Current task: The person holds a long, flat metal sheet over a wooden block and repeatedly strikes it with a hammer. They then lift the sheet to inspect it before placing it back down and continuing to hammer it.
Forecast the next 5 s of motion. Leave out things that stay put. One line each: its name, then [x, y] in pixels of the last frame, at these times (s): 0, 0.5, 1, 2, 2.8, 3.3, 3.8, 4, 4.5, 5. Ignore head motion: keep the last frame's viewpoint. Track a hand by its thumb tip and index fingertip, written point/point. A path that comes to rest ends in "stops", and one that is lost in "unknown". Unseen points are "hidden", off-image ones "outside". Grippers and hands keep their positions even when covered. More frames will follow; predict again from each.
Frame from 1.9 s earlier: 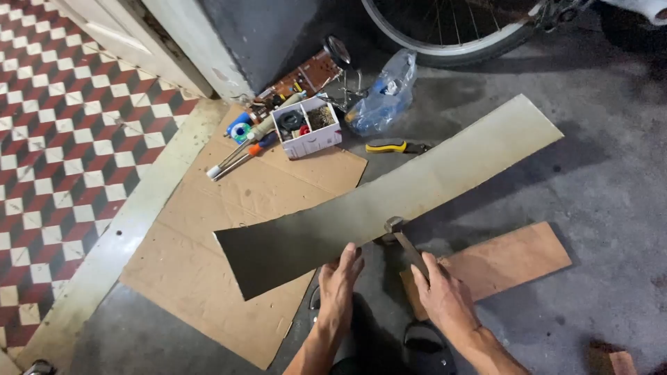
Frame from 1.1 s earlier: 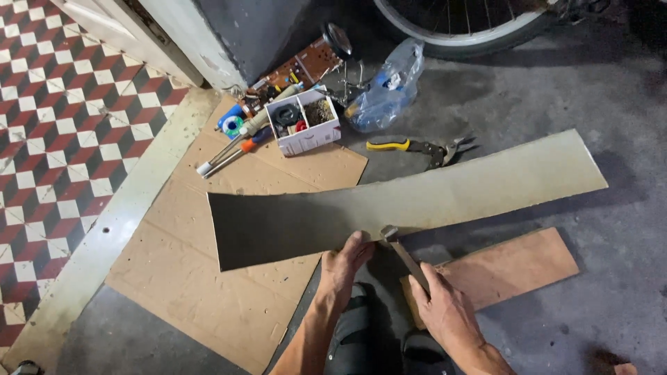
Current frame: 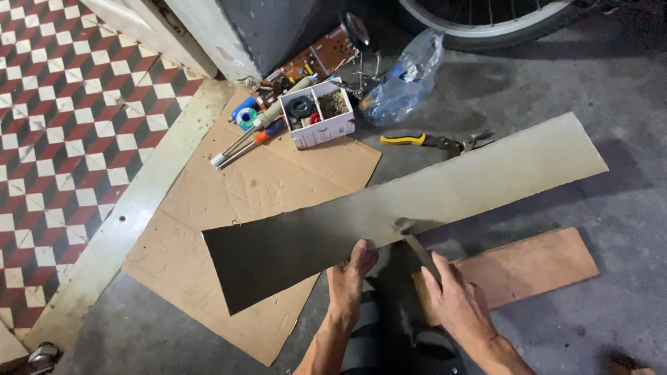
long gray metal sheet: [404, 206] [406, 203] [408, 203] [405, 203] [394, 209] [396, 207] [392, 209] [384, 217] stops
hammer with dark handle: [420, 251] [432, 248] [434, 252] [427, 256] [433, 241] [429, 248] [427, 262] [436, 247] [429, 246] [433, 254]
left hand: [363, 241]/[369, 246] [366, 236]/[368, 237] [367, 234]/[374, 239] [367, 237]/[361, 258] [358, 246]/[364, 252] [360, 244]/[366, 244] [359, 244]/[360, 244] [352, 253]/[354, 247] [354, 251]/[350, 245] [353, 249]/[350, 242]
right hand: [426, 277]/[432, 257] [433, 276]/[445, 255] [439, 281]/[449, 258] [429, 285]/[440, 268] [431, 268]/[444, 265] [434, 277]/[447, 280] [430, 290]/[440, 284] [431, 275]/[445, 271] [432, 275]/[450, 278] [437, 280]/[452, 278]

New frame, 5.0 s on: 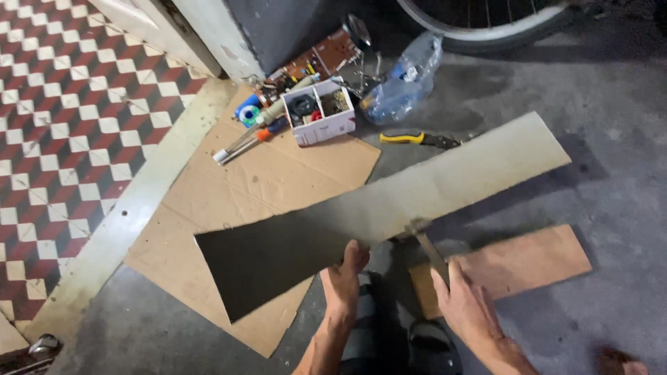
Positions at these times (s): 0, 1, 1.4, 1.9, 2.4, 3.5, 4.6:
long gray metal sheet: [386, 208] [389, 209] [385, 208] [381, 209] [374, 218] stops
hammer with dark handle: [430, 250] [426, 241] [422, 251] [437, 253] [423, 238] [440, 236] [432, 248]
left hand: [352, 243]/[349, 237] [355, 245]/[362, 249] [357, 244]/[363, 253] [353, 245]/[356, 241] [345, 254]/[348, 251] [341, 257]/[334, 252] [344, 254]/[331, 241]
right hand: [434, 276]/[449, 274] [425, 267]/[445, 276] [427, 274]/[443, 275] [434, 280]/[448, 284] [426, 262]/[443, 272] [435, 261]/[453, 267] [434, 273]/[450, 268]

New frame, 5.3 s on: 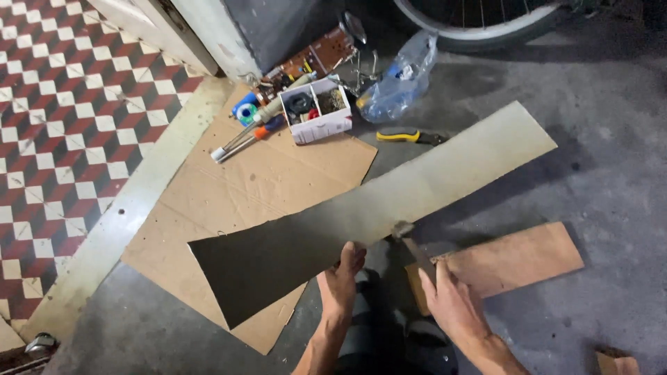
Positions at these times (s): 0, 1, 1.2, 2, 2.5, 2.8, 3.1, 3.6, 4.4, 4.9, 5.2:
long gray metal sheet: [375, 210] [379, 216] [370, 220] [355, 221] [358, 221] [352, 220] [353, 218] [354, 219] [342, 233] [340, 235] [333, 240]
hammer with dark handle: [418, 253] [425, 257] [422, 259] [423, 243] [430, 243] [429, 247] [429, 247] [417, 255] [436, 241] [422, 257] [439, 233]
left hand: [349, 245]/[355, 243] [356, 253]/[364, 257] [377, 244]/[379, 238] [361, 241]/[366, 240] [361, 240]/[362, 236] [362, 239]/[370, 240] [365, 237]/[370, 240] [365, 237]/[368, 234] [353, 251]/[357, 249] [351, 253]/[364, 258] [346, 258]/[356, 261]
right hand: [423, 274]/[441, 260] [427, 281]/[441, 281] [425, 282]/[440, 276] [422, 267]/[440, 274] [428, 268]/[443, 270] [430, 274]/[447, 275] [428, 272]/[441, 269] [431, 292]/[432, 265] [430, 268]/[444, 269] [426, 283]/[441, 287] [434, 261]/[451, 264]

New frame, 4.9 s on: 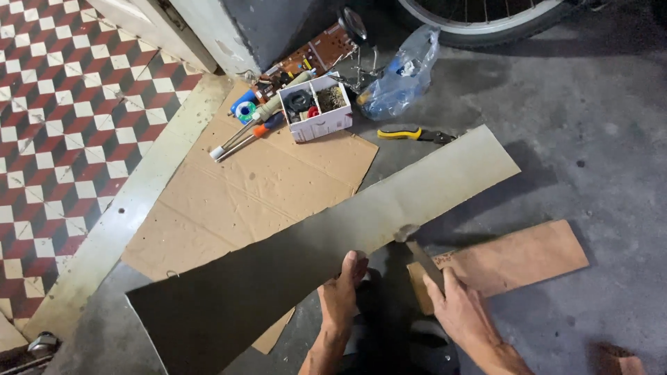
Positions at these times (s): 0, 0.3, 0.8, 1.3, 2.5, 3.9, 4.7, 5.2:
long gray metal sheet: [340, 235] [332, 241] [337, 236] [337, 235] [337, 236] [340, 237] [314, 252] [316, 252]
hammer with dark handle: [423, 257] [440, 233] [427, 247] [438, 244] [436, 256] [425, 255] [430, 237] [427, 237]
left hand: [351, 254]/[364, 259] [346, 259]/[356, 262] [347, 253]/[360, 264] [345, 257]/[350, 256] [350, 254]/[360, 256] [353, 255]/[362, 260] [329, 268]/[341, 273] [331, 266]/[336, 263]
right hand: [427, 284]/[443, 288] [435, 261]/[452, 264] [431, 269]/[445, 262] [435, 274]/[450, 275] [437, 284]/[452, 296] [429, 280]/[444, 282] [428, 264]/[443, 274] [425, 266]/[440, 267]

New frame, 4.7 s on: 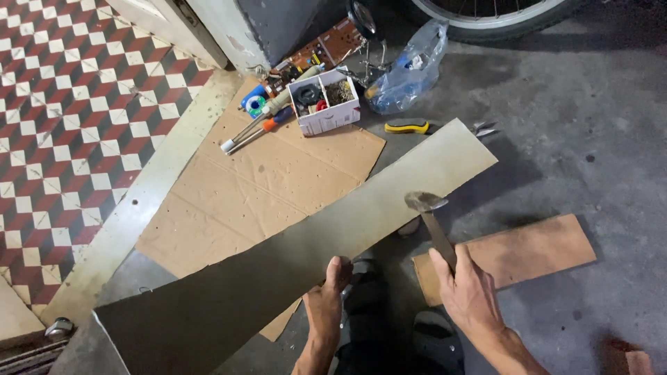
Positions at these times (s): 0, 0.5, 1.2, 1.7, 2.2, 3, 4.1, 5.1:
hammer with dark handle: [436, 231] [433, 231] [431, 230] [419, 237] [431, 245] [431, 245] [430, 249] [429, 240]
left hand: [336, 259]/[348, 264] [338, 257]/[342, 255] [341, 255]/[351, 262] [344, 257]/[352, 268] [346, 258]/[355, 263] [348, 256]/[358, 262] [340, 264]/[342, 263] [346, 253]/[348, 249]
right hand: [434, 257]/[448, 267] [431, 259]/[445, 261] [428, 257]/[448, 266] [426, 263]/[443, 270] [434, 272]/[452, 258] [433, 271]/[451, 275] [433, 273]/[448, 279] [435, 264]/[451, 262]

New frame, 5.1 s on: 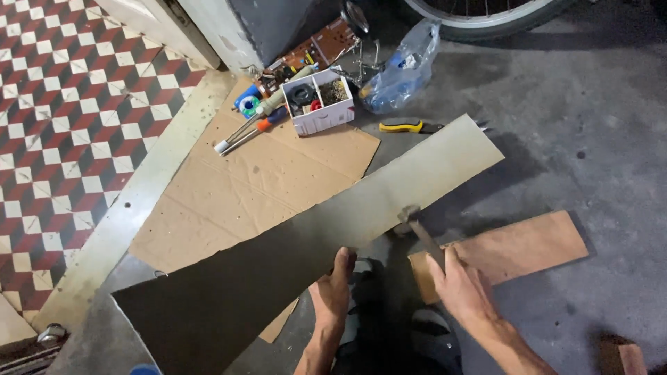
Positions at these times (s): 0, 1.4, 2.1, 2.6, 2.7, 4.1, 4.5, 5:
long gray metal sheet: [321, 236] [298, 242] [299, 242] [302, 238] [302, 241] [296, 246] [290, 249] [285, 254]
hammer with dark handle: [424, 236] [440, 242] [430, 250] [436, 245] [427, 254] [433, 245] [424, 249] [428, 240]
left hand: [343, 251]/[344, 247] [351, 237]/[339, 230] [352, 237]/[348, 232] [357, 235]/[354, 231] [358, 234]/[354, 231] [351, 240]/[345, 231] [347, 241]/[344, 237] [342, 245]/[333, 243]
right hand: [430, 261]/[446, 258] [438, 268]/[450, 279] [431, 276]/[448, 257] [434, 273]/[445, 275] [430, 278]/[445, 279] [433, 272]/[444, 276] [424, 273]/[441, 275] [444, 276]/[427, 254]

